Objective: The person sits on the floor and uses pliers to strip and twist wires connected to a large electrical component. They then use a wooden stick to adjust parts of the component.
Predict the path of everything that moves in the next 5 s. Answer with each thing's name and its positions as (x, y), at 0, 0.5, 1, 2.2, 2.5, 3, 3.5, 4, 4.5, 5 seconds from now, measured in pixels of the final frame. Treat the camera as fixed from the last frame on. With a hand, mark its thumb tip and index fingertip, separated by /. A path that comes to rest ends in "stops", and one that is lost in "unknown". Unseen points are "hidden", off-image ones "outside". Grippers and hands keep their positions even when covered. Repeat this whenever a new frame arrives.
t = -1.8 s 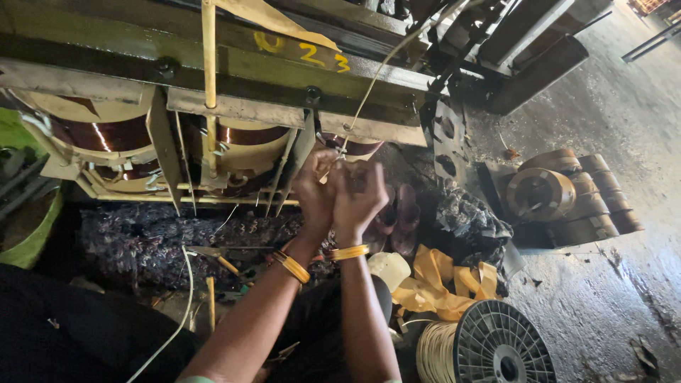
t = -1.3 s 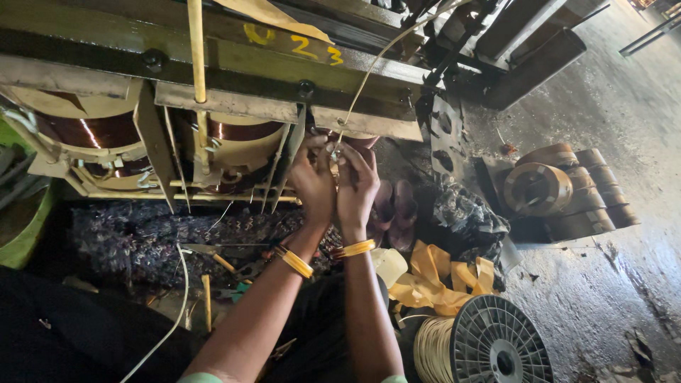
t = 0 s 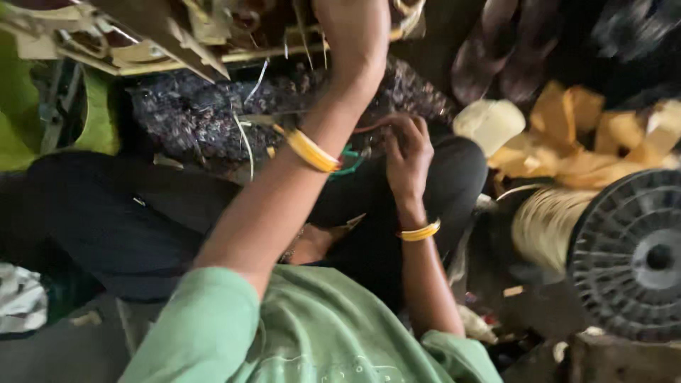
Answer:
green-handled pliers: hidden hidden hidden (438, 42) (444, 14) outside (403, 7) (449, 155) (449, 126) (404, 37)
right hand: (387, 132)/(385, 123) (309, 168)/(302, 145) (330, 179)/(328, 166) (447, 54)/(449, 62) (451, 19)/(445, 55) outside/(457, 42) outside/(372, 11) (440, 157)/(417, 169) (437, 134)/(413, 138) (397, 31)/(357, 42)

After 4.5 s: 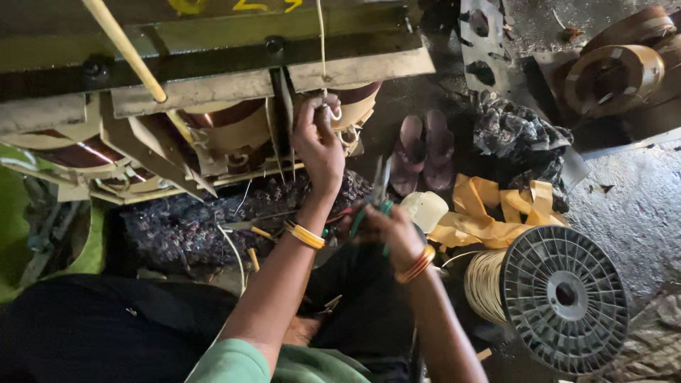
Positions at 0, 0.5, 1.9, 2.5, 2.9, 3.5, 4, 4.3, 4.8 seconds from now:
green-handled pliers: (378, 202) (328, 144) (350, 186) (333, 207) (325, 217) (300, 226) (290, 245) stops
green-handled wire cutters: (328, 232) (328, 232) (328, 232) (328, 232) (328, 232) (328, 232) (328, 232) (276, 208) (277, 214)
long white insulation sleeve: (239, 264) (239, 264) (239, 264) (239, 264) (251, 283) (268, 281) (256, 274) (257, 270) (266, 269)
cream-sleeved upright lead wire: (322, 37) (360, 36) (360, 46) (357, 52) hidden hidden hidden hidden hidden
left hand: (327, 107)/(333, 102) (311, 161)/(304, 162) (331, 126)/(333, 111) (356, 164)/(339, 141) (248, 187)/(252, 183) (256, 213)/(247, 206) (246, 218)/(254, 206) (239, 214)/(244, 202) (234, 215)/(236, 199)
right hand: (368, 207)/(353, 211) (325, 147)/(303, 153) (362, 188)/(336, 187) (332, 239)/(323, 233) (312, 224)/(312, 223) (307, 235)/(307, 223) (305, 217)/(294, 208) (306, 221)/(296, 209) (296, 230)/(296, 226)

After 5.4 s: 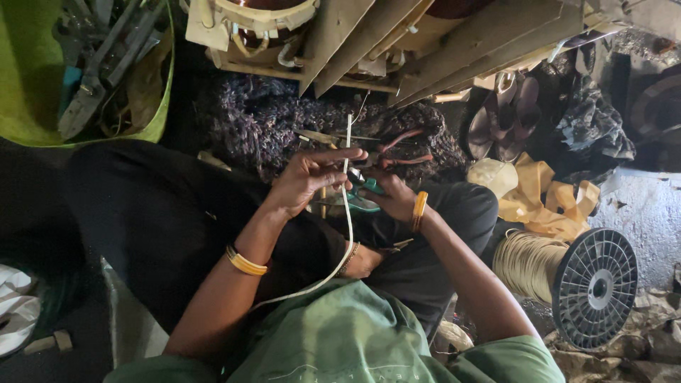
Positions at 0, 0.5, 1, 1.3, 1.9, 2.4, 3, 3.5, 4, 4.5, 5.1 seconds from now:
long white insulation sleeve: (349, 245) (352, 261) (328, 260) (344, 261) stops
short white sleeve piece: hidden (363, 142) (365, 164) (369, 163) (372, 166) (358, 169) (362, 162) (369, 135) (357, 113) (364, 113) (364, 106)
thin bare lead wire: (362, 106) (362, 106) (362, 106) (356, 119) (362, 126) (362, 118) (369, 116) (382, 110) (379, 98) (388, 100) (390, 95)
left hand: (345, 178)/(358, 153) (349, 189)/(366, 161) (348, 176)/(354, 169) (337, 107)/(341, 109) (350, 105)/(349, 106) (343, 111)/(349, 107) (351, 109)/(354, 110) (366, 106)/(364, 105) (350, 99)/(351, 102) (359, 102)/(360, 105) (355, 98)/(357, 104)
right hand: (363, 195)/(363, 174) (355, 197)/(354, 174) (371, 150)/(365, 145) (373, 142)/(366, 144) (376, 151)/(376, 145) (361, 168)/(359, 161) (362, 161)/(363, 157) (370, 134)/(379, 134) (366, 121)/(366, 118) (373, 117)/(362, 118) (378, 121)/(367, 120)

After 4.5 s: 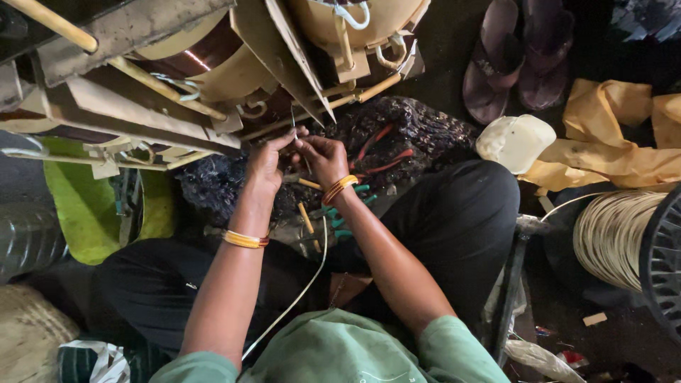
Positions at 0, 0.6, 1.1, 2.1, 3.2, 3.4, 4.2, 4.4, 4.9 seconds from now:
left hand: (291, 131)/(298, 133) (287, 130)/(296, 133) (296, 124)/(299, 131) (299, 133)/(304, 133) (292, 120)/(277, 123) (295, 122)/(279, 125) (298, 129)/(289, 120) (291, 128)/(284, 117) (291, 122)/(283, 119)
right hand: (298, 141)/(293, 146) (301, 143)/(295, 147) (303, 157)/(299, 163) (305, 157)/(303, 163) (347, 95)/(347, 91) (346, 91)/(347, 88) stops

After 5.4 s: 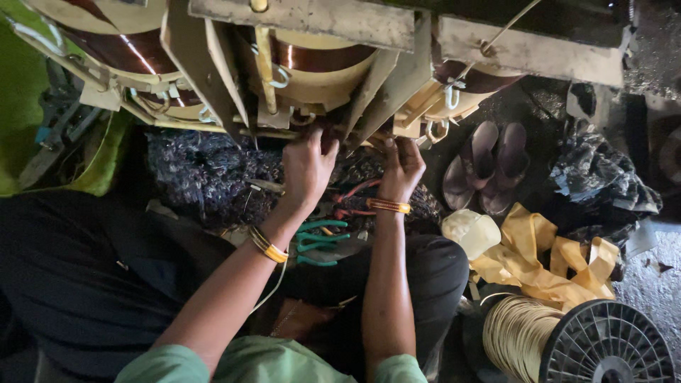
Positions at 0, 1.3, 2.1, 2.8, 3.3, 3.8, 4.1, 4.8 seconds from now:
left hand: (336, 140)/(322, 132) (339, 136)/(331, 142) (330, 142)/(326, 144) (330, 139)/(318, 133) (326, 142)/(321, 131) (318, 142)/(312, 129) stops
right hand: (389, 139)/(388, 136) (347, 143)/(361, 144) (352, 125)/(359, 137) (391, 143)/(389, 150) (391, 146)/(388, 143) (388, 145)/(385, 142) (386, 144)/(385, 145) (381, 141)/(383, 147)

